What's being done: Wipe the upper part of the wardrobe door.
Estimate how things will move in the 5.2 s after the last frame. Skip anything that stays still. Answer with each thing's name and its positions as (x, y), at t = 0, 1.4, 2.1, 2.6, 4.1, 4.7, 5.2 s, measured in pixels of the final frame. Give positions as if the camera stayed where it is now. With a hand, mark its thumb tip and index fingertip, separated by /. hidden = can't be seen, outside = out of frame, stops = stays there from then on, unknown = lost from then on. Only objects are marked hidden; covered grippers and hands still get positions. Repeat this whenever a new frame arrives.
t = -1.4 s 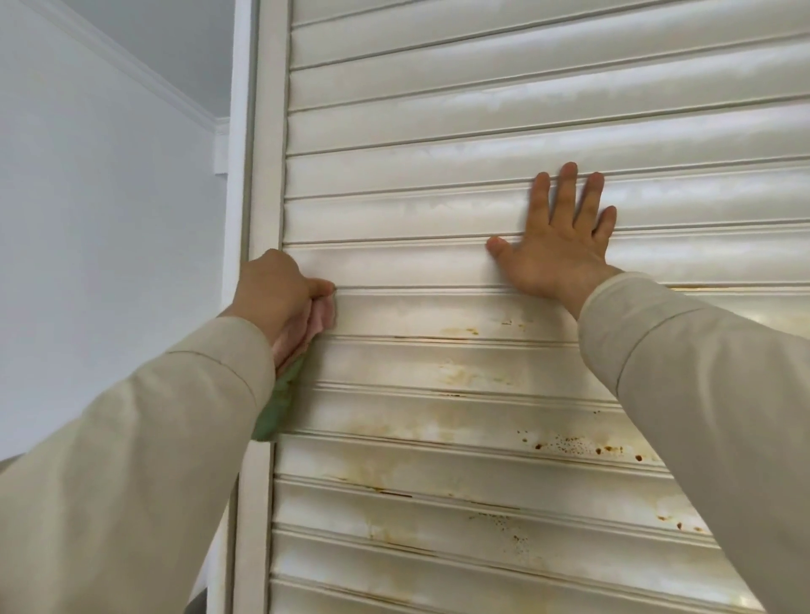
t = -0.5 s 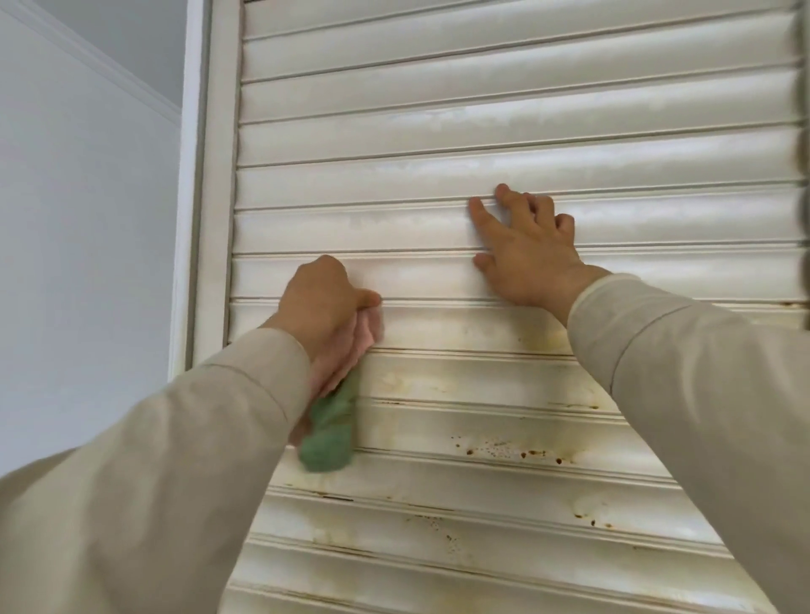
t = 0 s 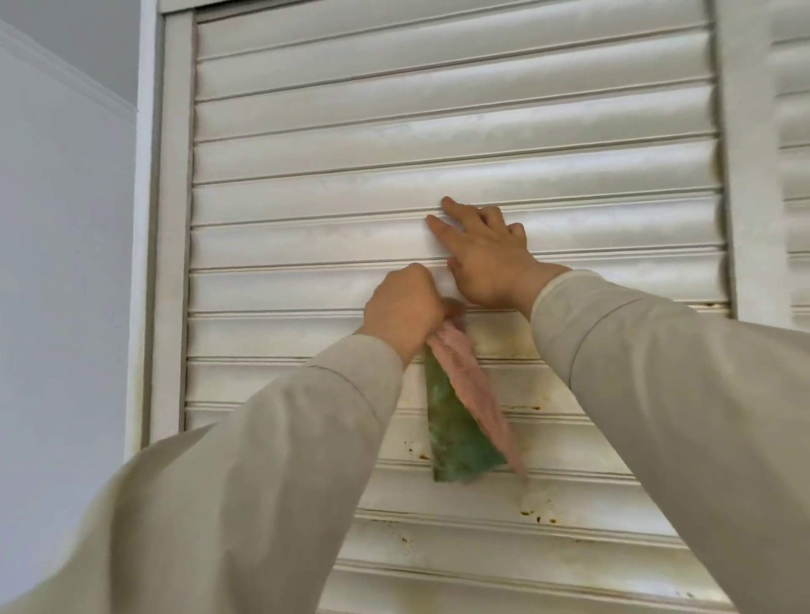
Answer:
pink and green cleaning cloth: (463, 399) (594, 388) (577, 401) (686, 406) (716, 380) (688, 397) (712, 424)
left hand: (461, 306)/(432, 299) (552, 304)/(515, 290) (604, 308)/(579, 298) (729, 300)/(686, 288) (735, 256)/(726, 245) (671, 351)/(666, 295) (728, 389)/(719, 347)
right hand: (453, 259)/(432, 212) (652, 269)/(621, 243) (744, 275)/(759, 275) (760, 258)/(758, 273) (762, 272)/(733, 288) (765, 272)/(738, 283) (770, 272)/(742, 284)

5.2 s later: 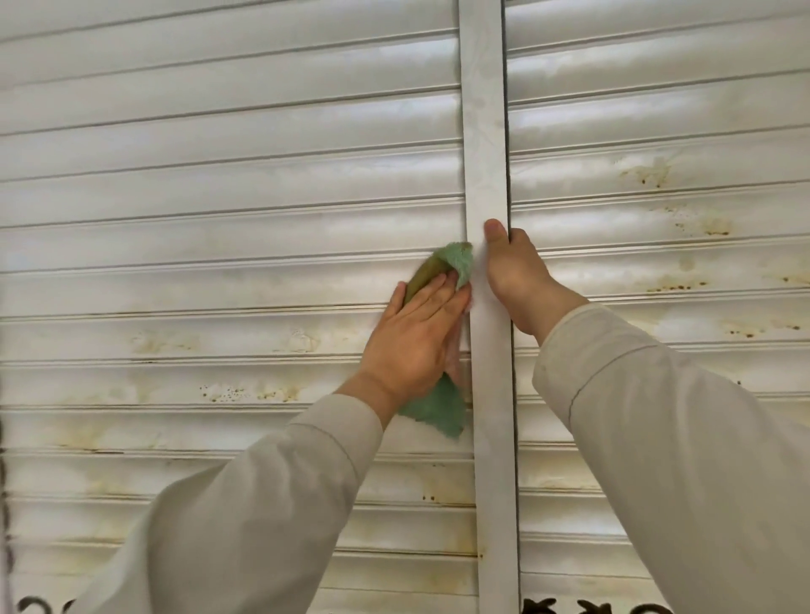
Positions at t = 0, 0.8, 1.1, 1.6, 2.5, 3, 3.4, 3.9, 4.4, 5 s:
pink and green cleaning cloth: (445, 354) (403, 343) (331, 333) (313, 337) (57, 352) (40, 377) (26, 385) (61, 393) stops
left hand: (453, 324)/(463, 288) (419, 320)/(407, 264) (335, 302)/(285, 268) (341, 328)/(322, 267) (33, 309)/(30, 289) (15, 300)/(11, 301) (57, 306)/(42, 315) (73, 303)/(62, 303) (73, 329)/(66, 331) (63, 308)/(70, 309)
right hand: (495, 218)/(500, 232) (502, 221)/(494, 245) (494, 222)/(497, 242) (336, 235)/(365, 200) (200, 264)/(243, 218) stops

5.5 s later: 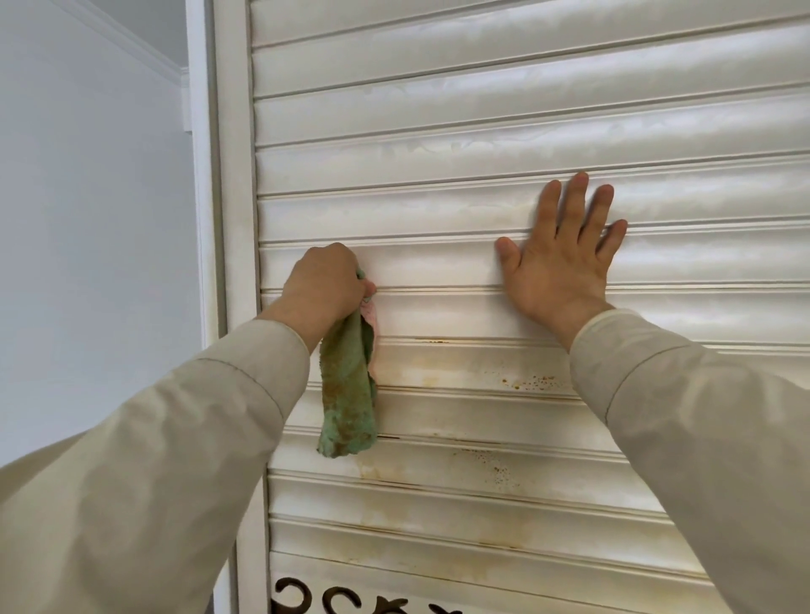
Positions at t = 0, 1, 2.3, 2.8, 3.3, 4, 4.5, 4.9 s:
pink and green cleaning cloth: (348, 377) (362, 394) (515, 388) (457, 350) (501, 381) (544, 371) outside (638, 383)
left hand: (372, 284)/(349, 286) (386, 295)/(386, 295) (511, 275)/(497, 280) (501, 275)/(476, 283) (527, 282)/(492, 289) (586, 277)/(561, 288) outside (640, 280)/(615, 295)
right hand: (507, 239)/(560, 186) (507, 239)/(559, 186) (522, 248)/(552, 184) (552, 248)/(540, 208) (717, 237)/(714, 202) outside outside outside

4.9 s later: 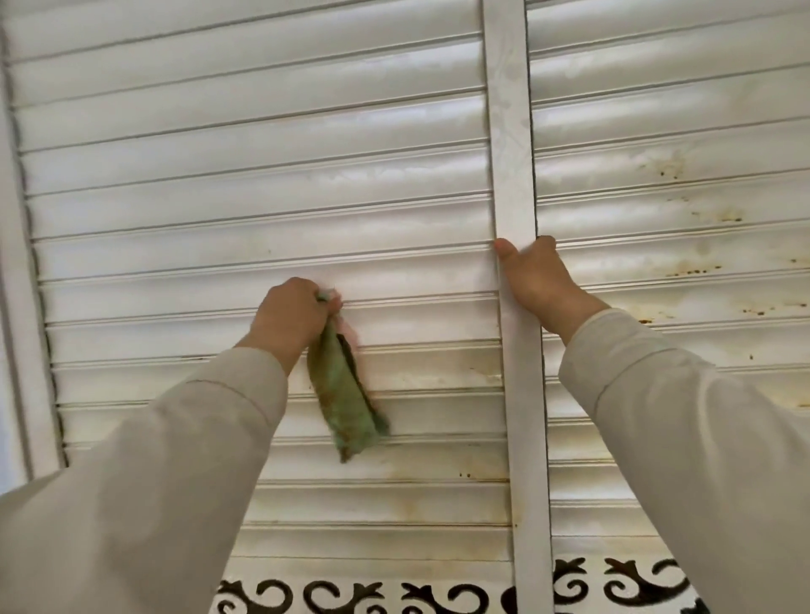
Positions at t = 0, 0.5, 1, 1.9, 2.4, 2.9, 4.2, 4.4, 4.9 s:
pink and green cleaning cloth: (342, 380) (486, 379) (497, 363) (397, 386) (445, 349) (456, 397) (362, 418) (365, 418) (304, 415)
left hand: (344, 298)/(324, 312) (475, 285)/(459, 297) (480, 269)/(476, 277) (346, 328)/(338, 330) (439, 366)/(442, 353) (466, 339)/(456, 330) (397, 357)/(393, 356) (387, 337)/(383, 344) (311, 344)/(282, 320)
right hand: (503, 237)/(526, 245) (502, 242)/(526, 248) (502, 242)/(523, 246) (504, 244)/(521, 248) (509, 244)/(524, 248) (508, 244)/(525, 248) (501, 263)/(534, 261) (475, 283)/(541, 268) (330, 285)/(361, 247)

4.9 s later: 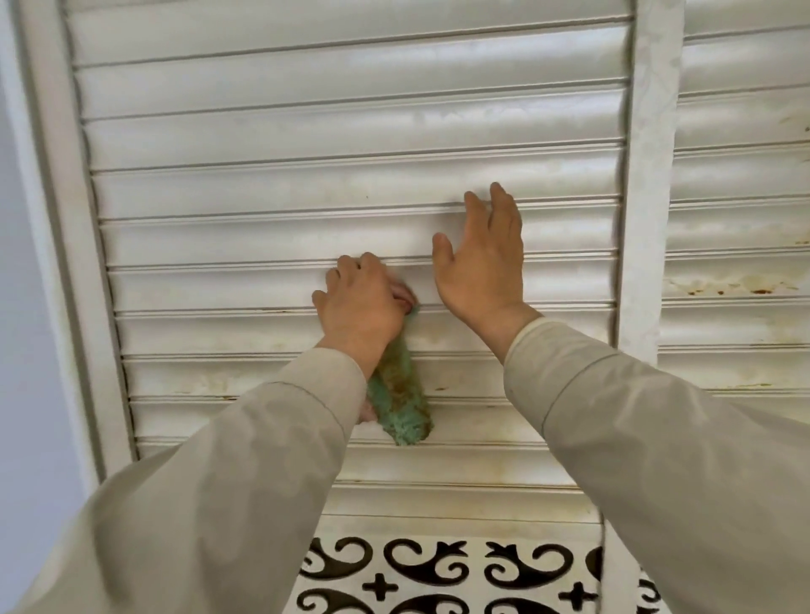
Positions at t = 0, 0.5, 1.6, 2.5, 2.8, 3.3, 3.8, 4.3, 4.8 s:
pink and green cleaning cloth: (396, 373) (227, 374) (206, 357) (178, 324) (280, 318) (276, 356) (392, 354) (409, 360) (555, 306)
left hand: (403, 300)/(371, 273) (223, 306)/(198, 321) (272, 316)/(271, 311) (205, 314)/(161, 278) (320, 345)/(291, 300) (302, 352)/(260, 327) (485, 376)/(447, 329) (453, 357)/(406, 329) (653, 340)/(615, 289)
right hand: (441, 234)/(473, 194) (336, 251)/(376, 201) (309, 252)/(367, 213) (307, 254)/(362, 212) (313, 272)/(342, 209) (435, 278)/(453, 221) (435, 277)/(442, 228) (639, 253)/(649, 236) (657, 269)/(655, 303)

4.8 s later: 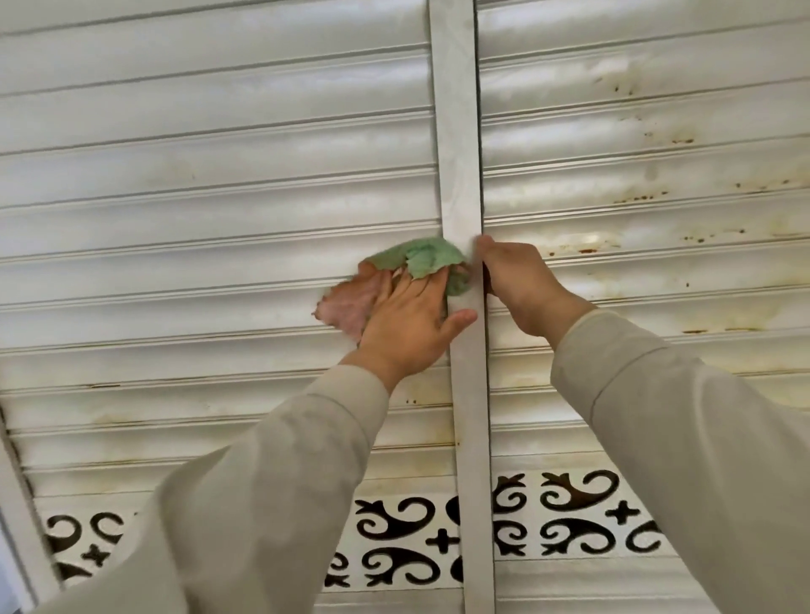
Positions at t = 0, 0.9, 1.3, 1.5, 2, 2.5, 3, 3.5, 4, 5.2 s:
pink and green cleaning cloth: (386, 279) (395, 281) (406, 352) (429, 388) (428, 393) (424, 402) (435, 407) (424, 406) (381, 397) (116, 423)
left hand: (470, 305)/(447, 258) (470, 333)/(440, 267) (421, 307)/(433, 301) (429, 319)/(437, 319) (432, 314)/(437, 306) (431, 356)/(428, 329) (433, 321)/(431, 326) (410, 314)/(405, 316) (378, 321)/(378, 320) (115, 335)/(106, 334)
right hand: (478, 236)/(474, 270) (469, 248)/(458, 256) (468, 249)/(464, 263) (468, 249)/(461, 261) (466, 248)/(458, 256) (467, 250)/(459, 256) (468, 251)/(458, 258) (469, 251)/(469, 267) (469, 253)/(464, 268) (175, 276)/(186, 260)

